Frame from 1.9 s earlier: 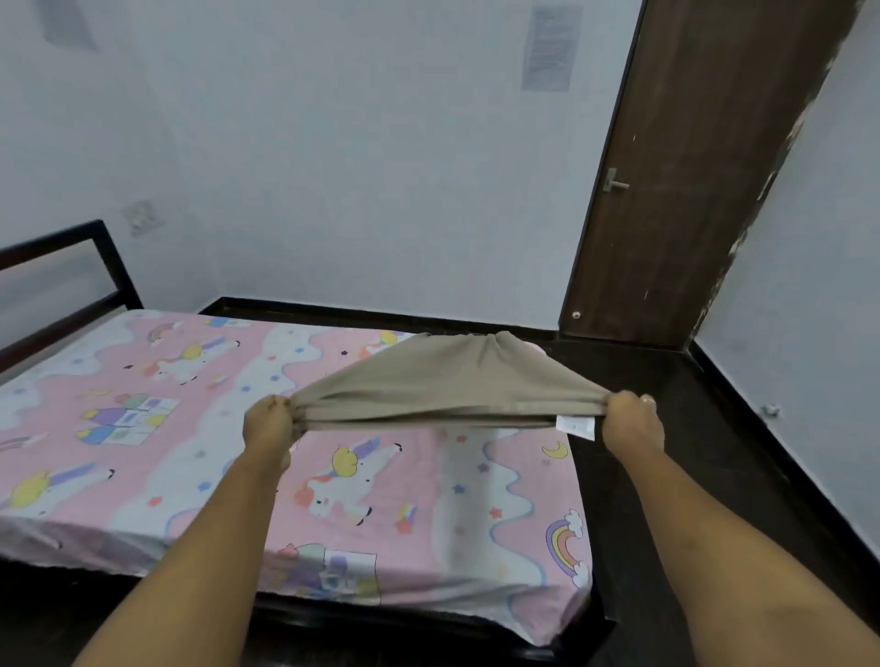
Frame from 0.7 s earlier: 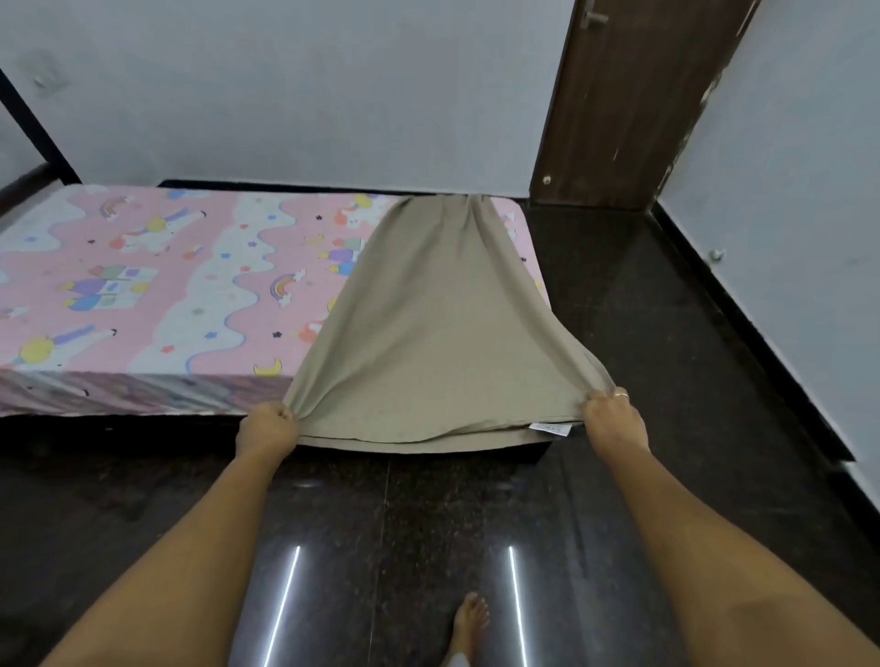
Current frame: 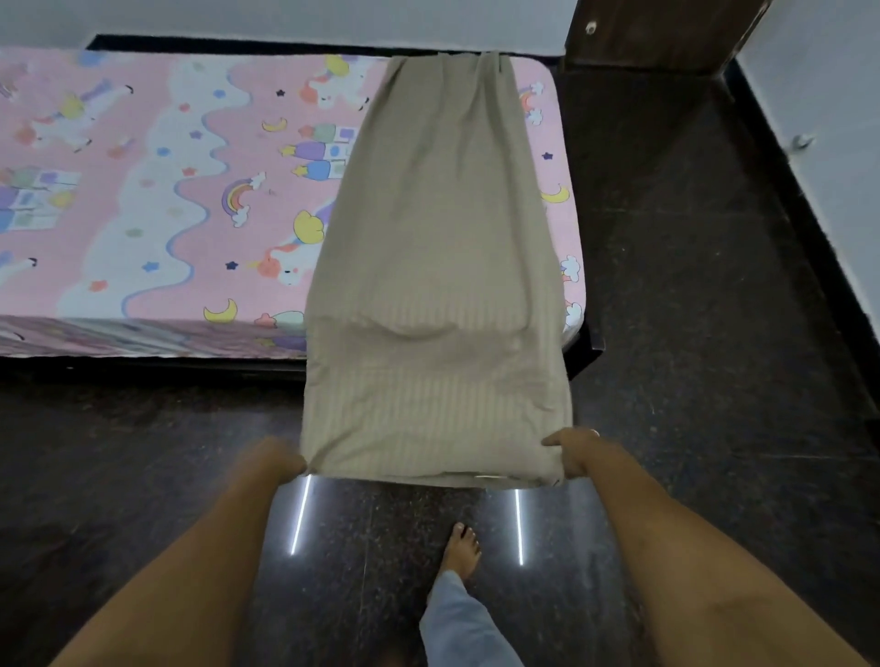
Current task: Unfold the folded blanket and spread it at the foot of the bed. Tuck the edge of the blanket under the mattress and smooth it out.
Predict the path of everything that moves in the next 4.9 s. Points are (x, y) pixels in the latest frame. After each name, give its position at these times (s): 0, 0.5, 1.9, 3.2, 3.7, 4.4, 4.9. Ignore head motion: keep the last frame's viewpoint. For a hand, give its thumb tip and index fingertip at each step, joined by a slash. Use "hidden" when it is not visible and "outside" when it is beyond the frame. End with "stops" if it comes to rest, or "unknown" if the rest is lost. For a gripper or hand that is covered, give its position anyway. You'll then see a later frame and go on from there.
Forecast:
beige striped blanket: (440, 227) (443, 167) (453, 174) (462, 178) (462, 177) (453, 186) (440, 190)
left hand: (302, 462)/(282, 455) (371, 342)/(355, 347) (517, 256)/(503, 239) (538, 258)/(536, 233) (547, 258)/(544, 245) (549, 325)/(561, 302) (359, 307)/(344, 297)
right hand: (561, 467)/(544, 435) (560, 308)/(535, 297) (582, 252)/(588, 254) (553, 215)/(557, 212) (546, 288)/(545, 277) (579, 333)/(574, 342) (459, 309)/(470, 287)

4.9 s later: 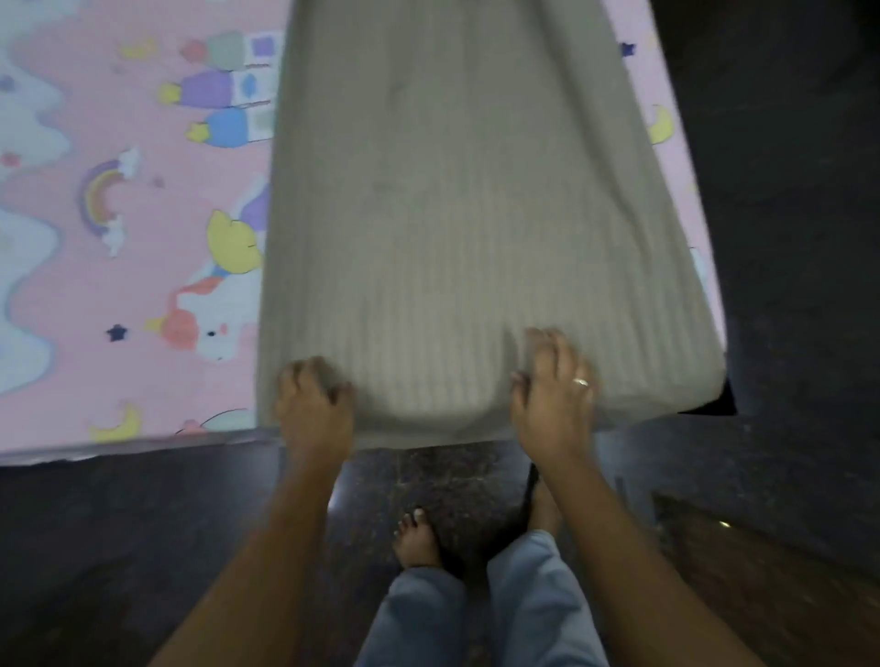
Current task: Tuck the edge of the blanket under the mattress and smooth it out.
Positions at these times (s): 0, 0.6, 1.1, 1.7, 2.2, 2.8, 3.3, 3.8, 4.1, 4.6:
beige striped blanket: (461, 158) (407, 165) (441, 169) (466, 154) (481, 117) (472, 114) (535, 81) (525, 49) (478, 57) (481, 4)
left hand: (345, 388)/(317, 368) (259, 403)/(250, 421) (275, 444)/(260, 411) (512, 361)/(489, 316) (605, 317)/(577, 266) (605, 190)/(576, 163) (672, 95)/(608, 99) (636, 1)/outside outside outside
right hand: (518, 382)/(532, 337) (293, 405)/(296, 353) (376, 379)/(378, 335) (596, 298)/(612, 261) (617, 232)/(628, 193) (586, 65)/(581, 70) (660, 37)/(641, 5) outside outside outside

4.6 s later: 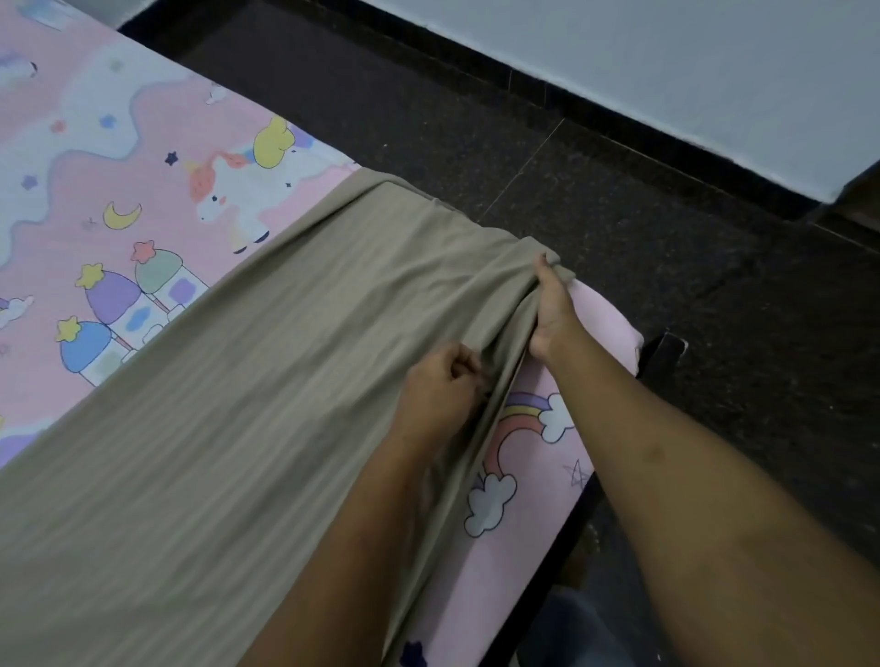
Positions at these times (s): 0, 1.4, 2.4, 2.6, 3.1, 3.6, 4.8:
beige striped blanket: (172, 529) (278, 453) (278, 412) (278, 394) (301, 399) (293, 427) (219, 547)
left hand: (457, 379)/(481, 373) (368, 191)/(361, 176) (437, 206)/(419, 182) (518, 256)/(497, 222) (607, 318)/(561, 288) (583, 357)/(592, 329) (461, 569)/(424, 575)
right hand: (534, 250)/(498, 274) (522, 228)/(546, 186) (454, 239)/(463, 210) (551, 267)/(564, 261) (579, 276)/(583, 278) (638, 304)/(677, 300) (504, 460)/(524, 447)

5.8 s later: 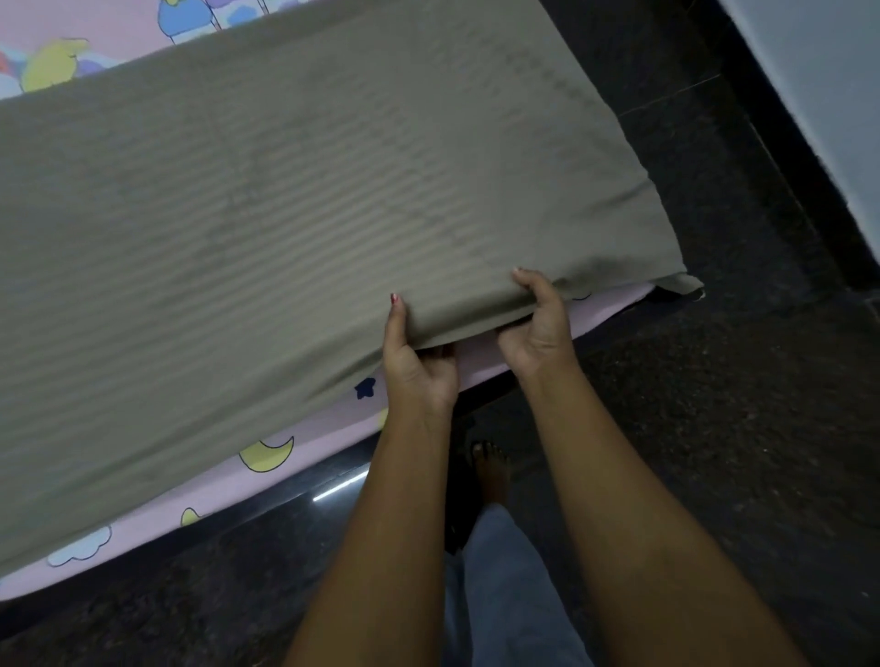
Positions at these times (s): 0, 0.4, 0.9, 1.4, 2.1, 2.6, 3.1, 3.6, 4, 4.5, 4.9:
beige striped blanket: (241, 234) (249, 236) (261, 236) (275, 223) (272, 235) (274, 229) (265, 227) (252, 224) (225, 226) (193, 242) (173, 249)
left hand: (408, 291)/(418, 290) (439, 296)/(431, 286) (491, 308)/(477, 306) (519, 348)/(517, 323) (541, 342)/(547, 342) (587, 345)/(600, 298) (510, 378)/(480, 348) (335, 433)/(327, 442) (291, 399)/(302, 410) (196, 434)/(217, 451) (181, 445)/(231, 473)
right hand: (502, 276)/(507, 260) (557, 280)/(553, 264) (686, 244)/(670, 238) (680, 270)/(705, 255) (726, 241)/(726, 222) (709, 253)/(689, 238) (634, 290)/(646, 278) (439, 371)/(461, 370) (370, 387)/(385, 395) (240, 442)/(304, 439) (248, 477)/(229, 485)

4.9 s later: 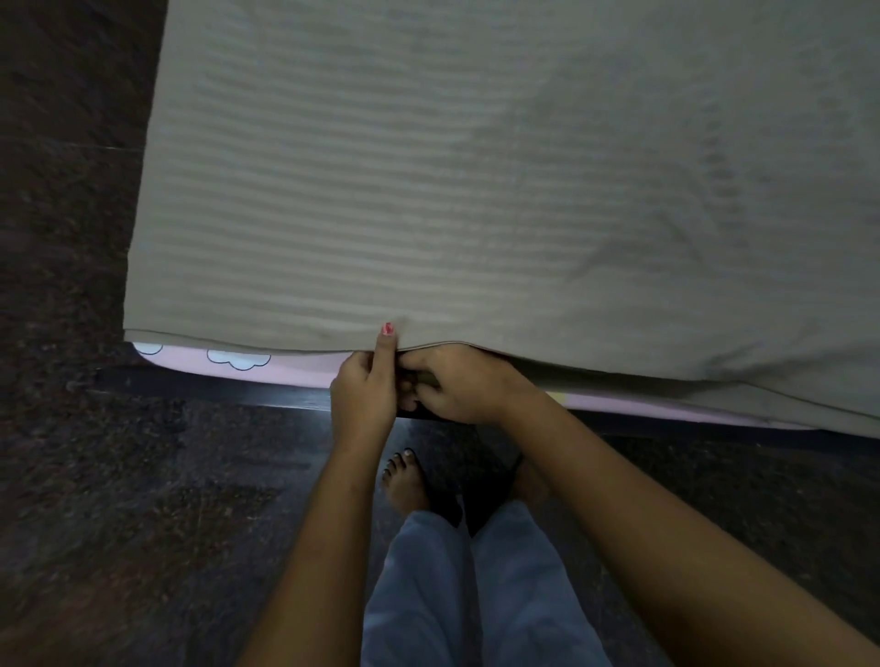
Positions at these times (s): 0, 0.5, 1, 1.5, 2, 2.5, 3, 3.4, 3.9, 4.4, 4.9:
beige striped blanket: (481, 131) (445, 134) (397, 144) (384, 139) (421, 133) (395, 144) (400, 147) (414, 145) (464, 128) (532, 139) (559, 159)
left hand: (382, 319)/(399, 367) (235, 305)/(251, 329) (156, 338)/(172, 317) (172, 305)/(148, 298) (120, 290)/(109, 297) (82, 312)/(96, 313) (120, 298)/(145, 303) (80, 273)/(42, 296) (346, 295)/(305, 268) (545, 308)/(534, 280) (688, 389)/(692, 367)
right hand: (416, 381)/(394, 377) (309, 362)/(298, 337) (233, 314)/(242, 321) (217, 331)/(193, 337) (206, 337)/(188, 301) (156, 340)/(140, 298) (155, 347)/(133, 297) (200, 358)/(189, 300) (503, 291)/(550, 276) (752, 320)/(789, 322) outside

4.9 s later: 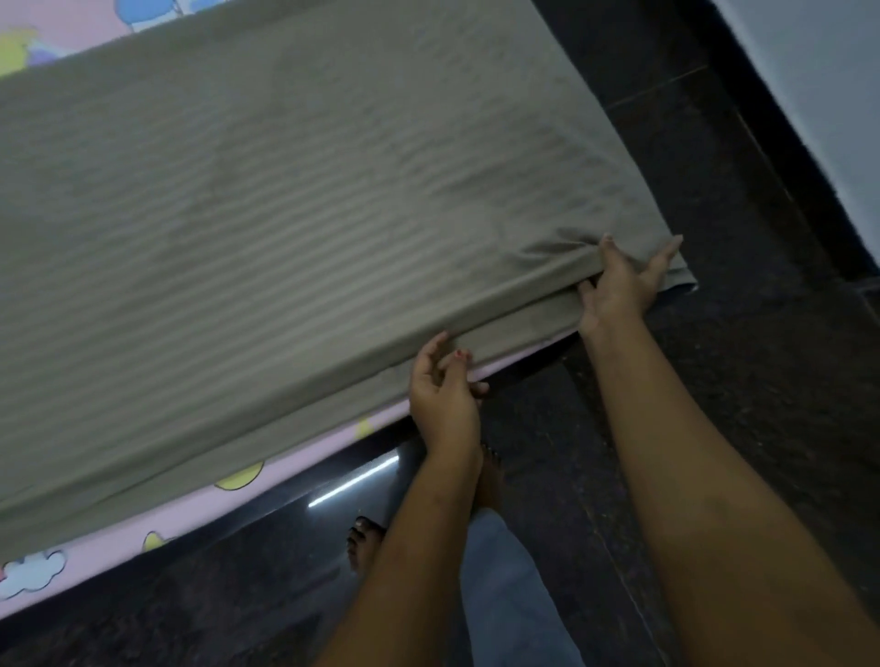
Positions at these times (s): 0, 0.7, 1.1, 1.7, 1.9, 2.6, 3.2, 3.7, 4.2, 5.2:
beige striped blanket: (213, 234) (244, 236) (239, 225) (251, 195) (251, 193) (243, 195) (235, 197) (235, 216) (183, 243) (118, 269)
left hand: (459, 355)/(452, 335) (554, 320)/(565, 301) (559, 263)/(561, 246) (471, 186)/(424, 143) (473, 192)/(423, 141) (479, 202)/(410, 121) (478, 194)/(412, 132) (468, 238)/(457, 207) (417, 312)/(416, 279) outside
right hand: (598, 236)/(669, 239) (659, 233)/(680, 213) (648, 230)/(681, 225) (515, 100)/(517, 63) (487, 46)/(498, 25) (376, 42)/(365, 3) (382, 123)/(377, 83) (451, 192)/(456, 168) (534, 213)/(574, 181) (63, 416)/(65, 363)

